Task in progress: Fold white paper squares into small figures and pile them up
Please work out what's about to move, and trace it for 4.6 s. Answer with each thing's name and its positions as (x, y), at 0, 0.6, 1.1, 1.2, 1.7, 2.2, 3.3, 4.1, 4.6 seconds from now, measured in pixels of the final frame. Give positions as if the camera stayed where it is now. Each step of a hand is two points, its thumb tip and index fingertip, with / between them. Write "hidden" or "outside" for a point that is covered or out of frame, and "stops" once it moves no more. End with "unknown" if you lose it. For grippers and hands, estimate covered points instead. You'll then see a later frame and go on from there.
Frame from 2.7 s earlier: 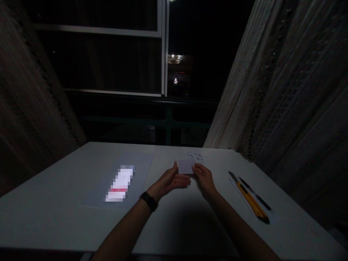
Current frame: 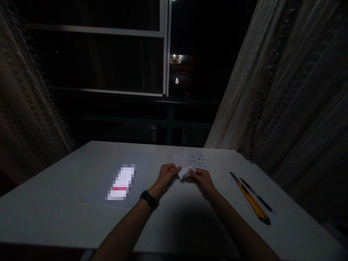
left hand: (182, 167)/(182, 170) (186, 173)/(185, 172) (186, 173)/(185, 177) (187, 174)/(187, 177) (187, 174)/(186, 169) (183, 172)/(182, 169) (181, 170)/(181, 168) (190, 178)/(189, 181) (188, 175)/(188, 181)
right hand: (190, 172)/(186, 174) (191, 170)/(189, 175) (190, 170)/(191, 174) (190, 170)/(192, 171) (189, 171)/(190, 169) (190, 172)/(190, 169) (187, 174)/(188, 169) (192, 170)/(193, 167) (194, 170)/(193, 165)

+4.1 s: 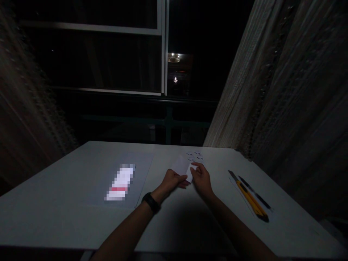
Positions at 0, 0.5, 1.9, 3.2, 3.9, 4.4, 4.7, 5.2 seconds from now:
white paper piece: (184, 168) (184, 167) (187, 170) (189, 170) (190, 171) (188, 170) (189, 173) (188, 176)
left hand: (189, 177)/(188, 180) (187, 174)/(187, 180) (187, 173)/(187, 179) (190, 174)/(189, 183) (190, 174)/(190, 180) (189, 174)/(189, 179) (187, 174)/(189, 178) (186, 176)/(191, 173)
right hand: (191, 169)/(192, 166) (193, 169)/(192, 164) (192, 169)/(191, 164) (194, 167)/(193, 164) (194, 168)/(194, 164) (193, 167)/(192, 164) (192, 168)/(192, 166) (190, 176)/(190, 172)

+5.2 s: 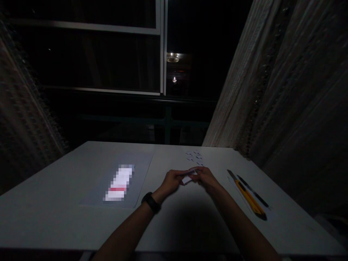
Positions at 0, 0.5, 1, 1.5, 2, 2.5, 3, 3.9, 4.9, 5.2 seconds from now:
white paper piece: (188, 176) (187, 176) (187, 174) (187, 171) (186, 166) (187, 166) (185, 165) (188, 169) (181, 166) (181, 165)
left hand: (185, 176)/(190, 172) (186, 176)/(190, 173) (184, 175)/(188, 171) (184, 173)/(186, 166) (185, 171)/(186, 169) (185, 170)/(186, 170) (184, 170)/(185, 171) (191, 182)/(190, 177) (185, 177)/(184, 171) (182, 172)/(184, 172)
right hand: (190, 176)/(190, 172) (190, 175)/(191, 173) (188, 177)/(187, 169) (185, 174)/(187, 169) (184, 172)/(189, 167) (184, 173)/(189, 168) (183, 174)/(188, 169) (191, 173)/(197, 175) (187, 174)/(190, 161) (188, 174)/(183, 174)

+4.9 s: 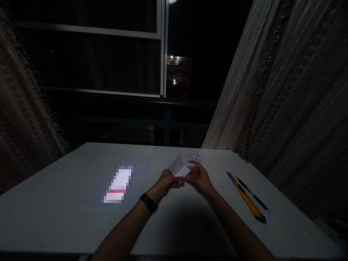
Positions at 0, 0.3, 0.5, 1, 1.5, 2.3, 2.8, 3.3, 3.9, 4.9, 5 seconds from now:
white paper piece: (180, 168) (180, 168) (185, 172) (185, 181) (182, 178) (180, 188) (180, 190) (172, 177) (181, 179) (183, 173) (182, 173)
left hand: (184, 179)/(184, 173) (182, 174)/(183, 174) (175, 162)/(175, 165) (184, 173)/(183, 177) (179, 169)/(178, 173) (177, 166)/(181, 169) (184, 173)/(179, 180) (173, 162)/(173, 169) (179, 170)/(179, 170) stops
right hand: (187, 176)/(189, 164) (187, 177)/(182, 176) (189, 173)/(186, 174) (188, 179)/(186, 182) (192, 178)/(191, 183) (184, 178)/(184, 180) (186, 178)/(186, 181) (194, 174)/(192, 178) (188, 175)/(185, 169) (186, 173)/(183, 177) (188, 171)/(182, 176)

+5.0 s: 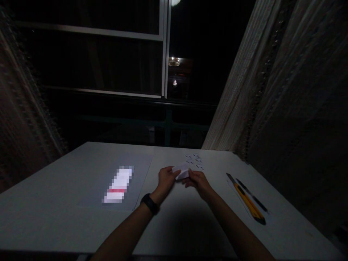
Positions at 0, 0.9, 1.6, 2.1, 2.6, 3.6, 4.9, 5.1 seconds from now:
white paper piece: (183, 173) (185, 177) (186, 185) (186, 183) (186, 181) (186, 178) (183, 172) (183, 171)
left hand: (182, 171)/(179, 171) (183, 175)/(183, 169) (186, 177)/(185, 177) (184, 175)/(183, 178) (184, 173)/(183, 177) (184, 176)/(182, 176) (182, 173)/(182, 167) (182, 172)/(183, 166)
right hand: (189, 171)/(183, 176) (187, 173)/(189, 171) (187, 175)/(185, 169) (186, 176)/(183, 173) (188, 174)/(184, 172) (187, 174)/(184, 171) (183, 178)/(182, 168) (184, 177)/(183, 168)

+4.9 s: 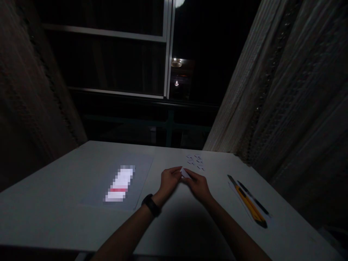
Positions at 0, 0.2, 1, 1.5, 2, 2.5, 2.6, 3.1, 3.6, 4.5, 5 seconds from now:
white paper piece: (184, 173) (184, 172) (185, 173) (184, 175) (184, 177) (184, 186) (185, 187) (185, 189) (187, 181) stops
left hand: (183, 174)/(183, 168) (183, 173)/(184, 167) (184, 172)/(186, 168) (183, 172)/(184, 169) (183, 172)/(183, 172) (183, 181)/(180, 180) (183, 182)/(180, 181) (184, 183)/(181, 182) (185, 178)/(181, 180) (184, 176)/(181, 179) (185, 179)/(181, 181)

